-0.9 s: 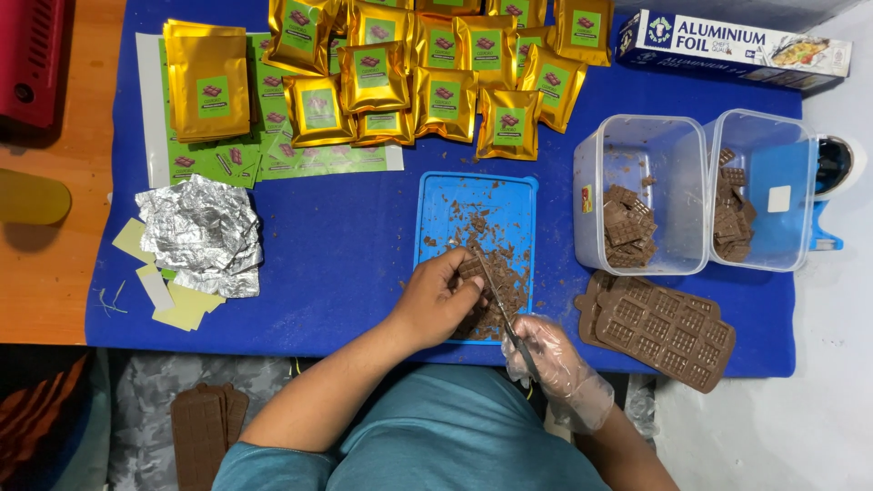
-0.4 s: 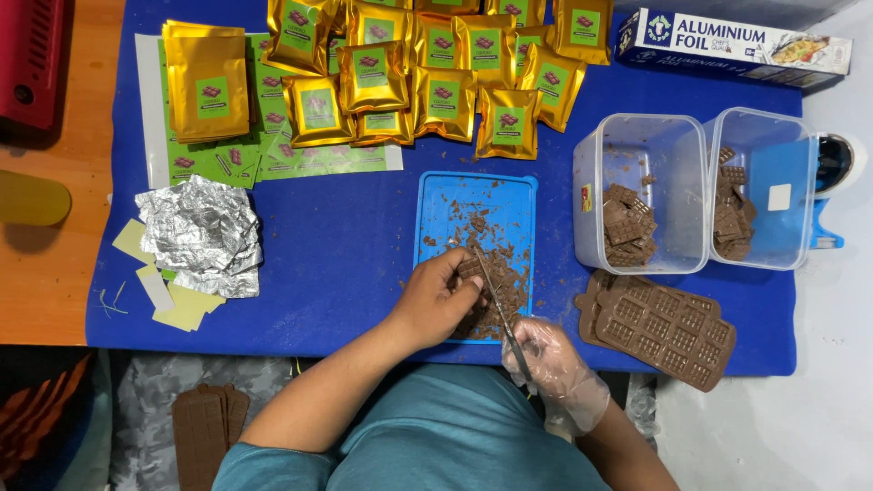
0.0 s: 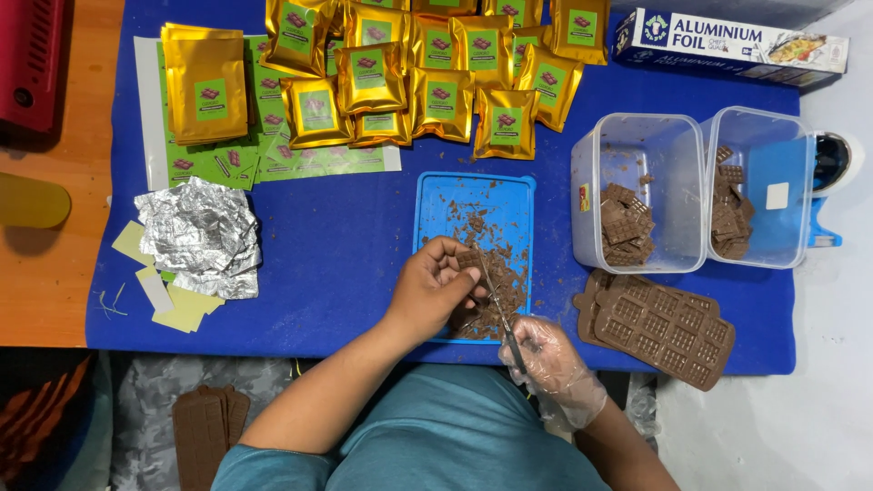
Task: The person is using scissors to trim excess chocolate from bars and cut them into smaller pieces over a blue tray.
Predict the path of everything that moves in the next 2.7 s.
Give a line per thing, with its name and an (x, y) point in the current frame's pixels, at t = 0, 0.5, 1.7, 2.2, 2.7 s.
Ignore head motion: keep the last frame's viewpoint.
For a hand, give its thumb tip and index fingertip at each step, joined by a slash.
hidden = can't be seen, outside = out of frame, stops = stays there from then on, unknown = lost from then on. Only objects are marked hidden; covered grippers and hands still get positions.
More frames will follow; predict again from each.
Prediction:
left hand: (476, 275)/(474, 260) (473, 265)/(473, 279) stops
right hand: (500, 349)/(510, 353) (532, 328)/(513, 346) (511, 344)/(526, 357) (516, 345)/(527, 358) (511, 352)/(516, 354)

